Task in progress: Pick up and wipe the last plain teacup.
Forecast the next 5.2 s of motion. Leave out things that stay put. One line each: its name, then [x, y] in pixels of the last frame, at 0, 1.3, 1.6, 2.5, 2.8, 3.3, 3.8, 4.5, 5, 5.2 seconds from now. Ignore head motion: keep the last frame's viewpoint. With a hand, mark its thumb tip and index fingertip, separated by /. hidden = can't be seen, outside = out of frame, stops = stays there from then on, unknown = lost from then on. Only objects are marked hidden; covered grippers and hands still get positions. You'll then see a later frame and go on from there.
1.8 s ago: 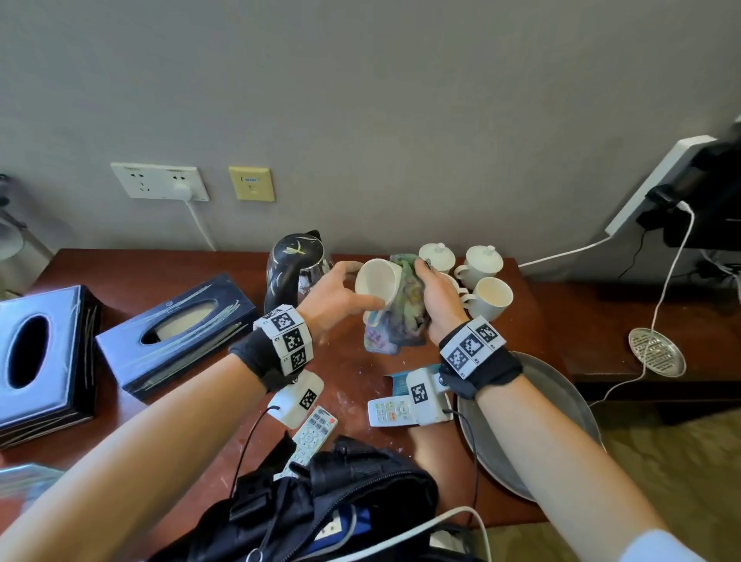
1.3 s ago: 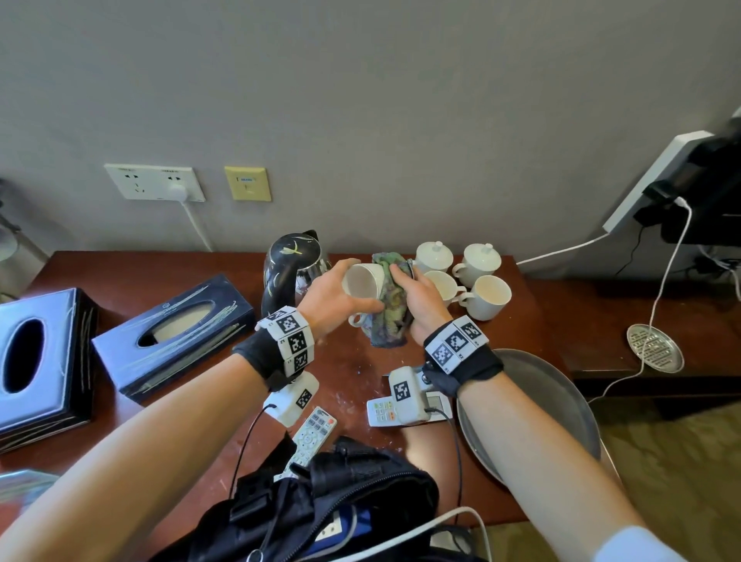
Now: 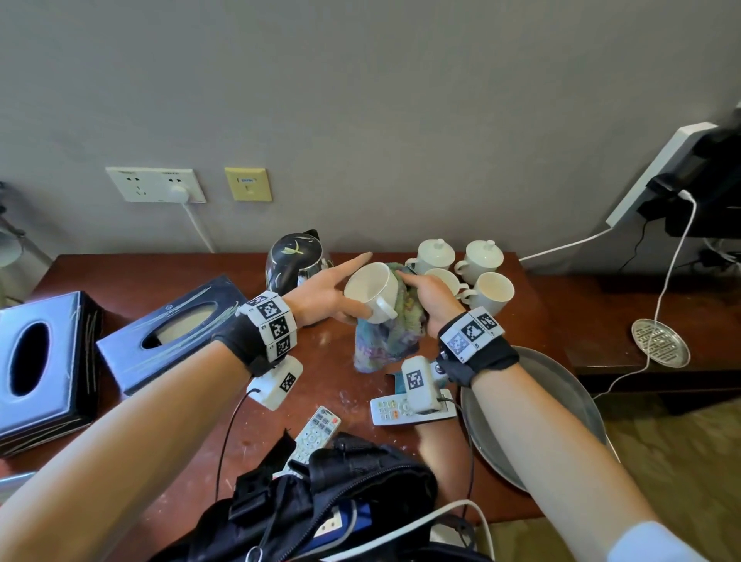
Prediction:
small white teacup: [373, 291] [369, 274] [374, 282] [387, 287] [378, 284] [380, 301] [380, 293] [382, 295] [381, 299] [377, 302]
green and purple cloth: [391, 328] [389, 284] [391, 316] [391, 328] [392, 332] [394, 326] [398, 290] [404, 285] [392, 327] [400, 321]
left hand: [370, 314]/[374, 256] [382, 283]/[367, 267] [387, 303]/[367, 261] [394, 312]/[375, 269] [385, 310]/[372, 258] [368, 305]/[376, 265] [388, 305]/[370, 274] [387, 306]/[375, 288] [387, 324]/[366, 265] [384, 324]/[367, 272]
right hand: [394, 271]/[383, 276] [400, 253]/[397, 235] [410, 265]/[392, 271] [417, 268]/[386, 272] [420, 271]/[403, 287] [416, 273]/[396, 274] [400, 261]/[393, 249] [401, 266]/[402, 262] [396, 264]/[382, 276] [397, 270]/[391, 279]

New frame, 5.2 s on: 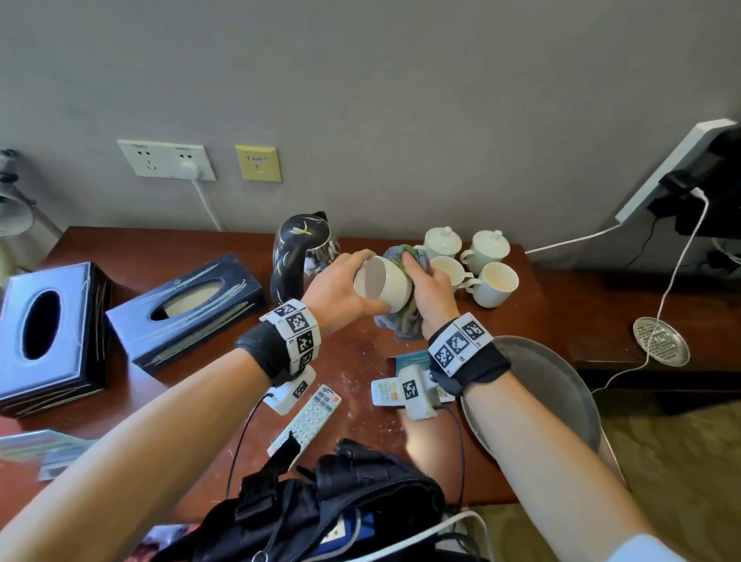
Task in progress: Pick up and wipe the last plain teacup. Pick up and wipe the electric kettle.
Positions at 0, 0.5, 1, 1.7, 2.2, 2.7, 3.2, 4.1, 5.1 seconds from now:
small white teacup: [383, 284] [381, 285] [380, 284] [391, 300] [440, 306] [458, 317] [463, 306] hidden [464, 302]
green and purple cloth: [405, 304] [401, 308] [410, 295] [400, 333] [495, 347] [516, 346] [505, 341] [465, 307] [393, 295]
left hand: [389, 306]/[375, 254] [389, 309]/[383, 253] [382, 314]/[375, 258] [396, 326]/[384, 270] [449, 328]/[429, 296] [463, 339]/[438, 306] [462, 324]/[437, 307] [414, 302]/[389, 289] [300, 267]/[285, 250]
right hand: [404, 253]/[398, 262] [401, 254]/[395, 258] [404, 256]/[401, 255] [416, 279]/[398, 289] [516, 311]/[501, 328] [530, 312]/[520, 327] [517, 307]/[507, 325] [465, 273]/[460, 276] [389, 260]/[391, 265]

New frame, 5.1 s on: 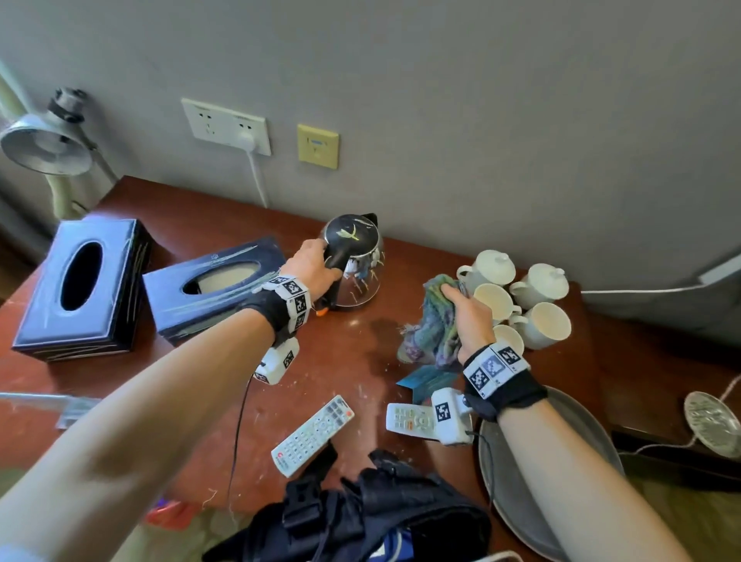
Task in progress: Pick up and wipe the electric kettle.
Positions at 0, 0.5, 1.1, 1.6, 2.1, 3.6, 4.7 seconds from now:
green and purple cloth: [432, 324] [402, 298] [406, 305] [411, 308] [383, 332] [376, 307] [406, 328]
steel and black electric kettle: [351, 260] [373, 342] [373, 342] [373, 342] [365, 348] [365, 349] [372, 327]
left hand: [340, 272]/[327, 250] [339, 347]/[350, 308] [339, 348]/[350, 309] [337, 348]/[350, 310] [339, 348]/[348, 312] [340, 348]/[349, 313] [378, 333]/[365, 284]
right hand: [437, 286]/[437, 290] [395, 294]/[397, 281] [403, 305]/[403, 285] [407, 308]/[402, 288] [390, 343]/[374, 318] [361, 290]/[365, 296] [419, 289]/[409, 295]

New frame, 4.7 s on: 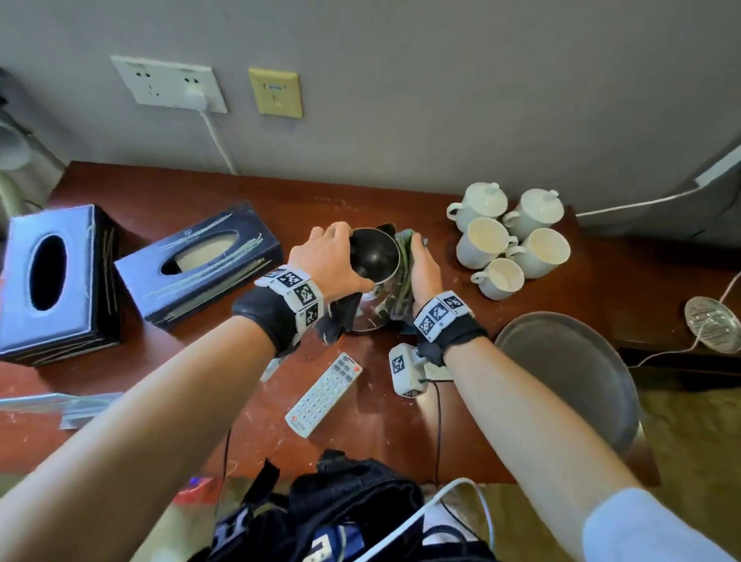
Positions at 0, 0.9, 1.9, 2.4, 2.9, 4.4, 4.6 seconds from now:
green and purple cloth: [402, 273] [370, 259] [374, 269] [378, 274] [380, 267] [366, 244] [373, 261]
steel and black electric kettle: [367, 278] [348, 270] [348, 267] [355, 262] [356, 262] [346, 269] [350, 266]
left hand: [373, 281]/[352, 234] [360, 279]/[336, 226] [366, 273]/[334, 223] [372, 261]/[336, 223] [371, 261]/[336, 218] [364, 268]/[337, 222] [365, 267]/[336, 221]
right hand: [410, 229]/[400, 240] [377, 246]/[375, 228] [386, 239]/[386, 229] [389, 244]/[388, 245] [392, 240]/[393, 239] [373, 234]/[369, 216] [388, 240]/[387, 230]

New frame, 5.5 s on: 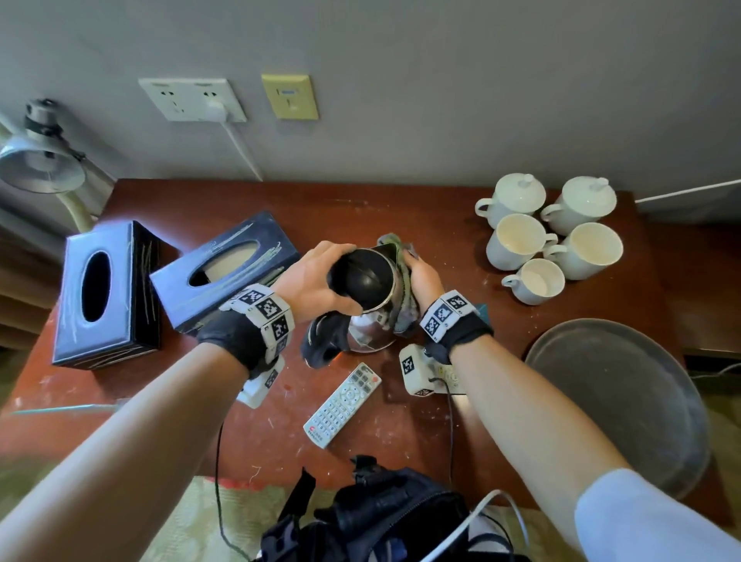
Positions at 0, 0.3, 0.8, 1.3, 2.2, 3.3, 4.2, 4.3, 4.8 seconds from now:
green and purple cloth: [402, 284] [430, 278] [405, 278] [376, 261] [399, 281] [386, 242] [406, 252] [408, 253] [385, 261]
steel and black electric kettle: [364, 298] [372, 292] [364, 293] [356, 293] [363, 292] [348, 281] [346, 286] [348, 287] [355, 286]
left hand: [364, 311]/[355, 249] [353, 295]/[361, 232] [369, 275]/[334, 246] [365, 277]/[332, 254] [358, 291]/[346, 247] [357, 286]/[337, 230] [354, 303]/[343, 231] [360, 304]/[345, 232] [378, 293]/[339, 240]
right hand: [402, 248]/[401, 250] [432, 248]/[422, 248] [399, 253]/[393, 247] [383, 254]/[377, 236] [407, 255]/[403, 252] [398, 212]/[386, 227] [410, 221]/[403, 233] [422, 230]/[419, 232] [387, 258]/[388, 250]

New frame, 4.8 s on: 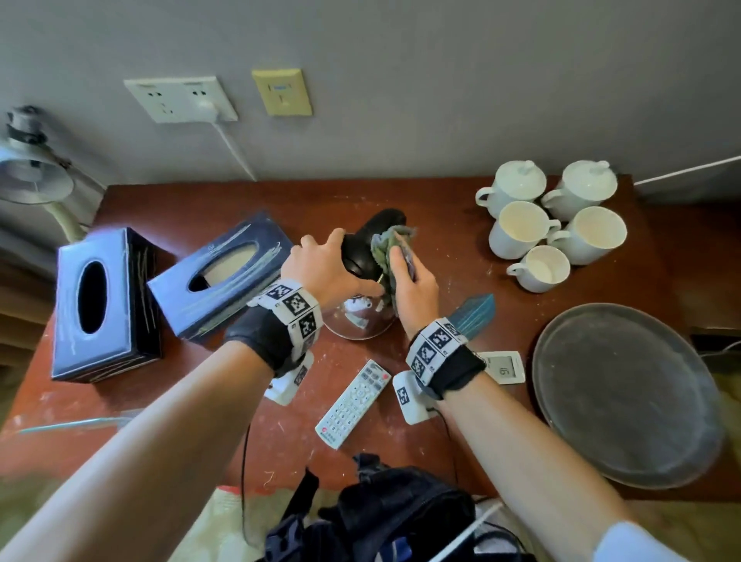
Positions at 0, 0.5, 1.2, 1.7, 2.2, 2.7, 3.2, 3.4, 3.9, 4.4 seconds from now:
green and purple cloth: [390, 255] [398, 275] [359, 231] [383, 247] [346, 231] [332, 217] [374, 245] [356, 232] [415, 227] [412, 258]
steel and black electric kettle: [361, 282] [363, 279] [324, 250] [328, 249] [307, 249] [315, 258] [323, 255] [315, 253] [350, 284] [350, 280]
left hand: [386, 288]/[342, 236] [385, 285]/[339, 239] [320, 226]/[293, 224] [322, 215]/[296, 218] [298, 225]/[282, 227] [314, 234]/[274, 220] [326, 228]/[296, 221] [322, 227]/[294, 227] [368, 285]/[340, 230] [336, 282]/[306, 220]
right hand: [394, 251]/[392, 244] [389, 243]/[381, 256] [357, 222]/[360, 216] [379, 235]/[374, 242] [343, 237]/[345, 213] [323, 204]/[321, 214] [371, 228]/[375, 227] [356, 231]/[363, 217] [422, 202]/[419, 194] [415, 232]/[411, 224]

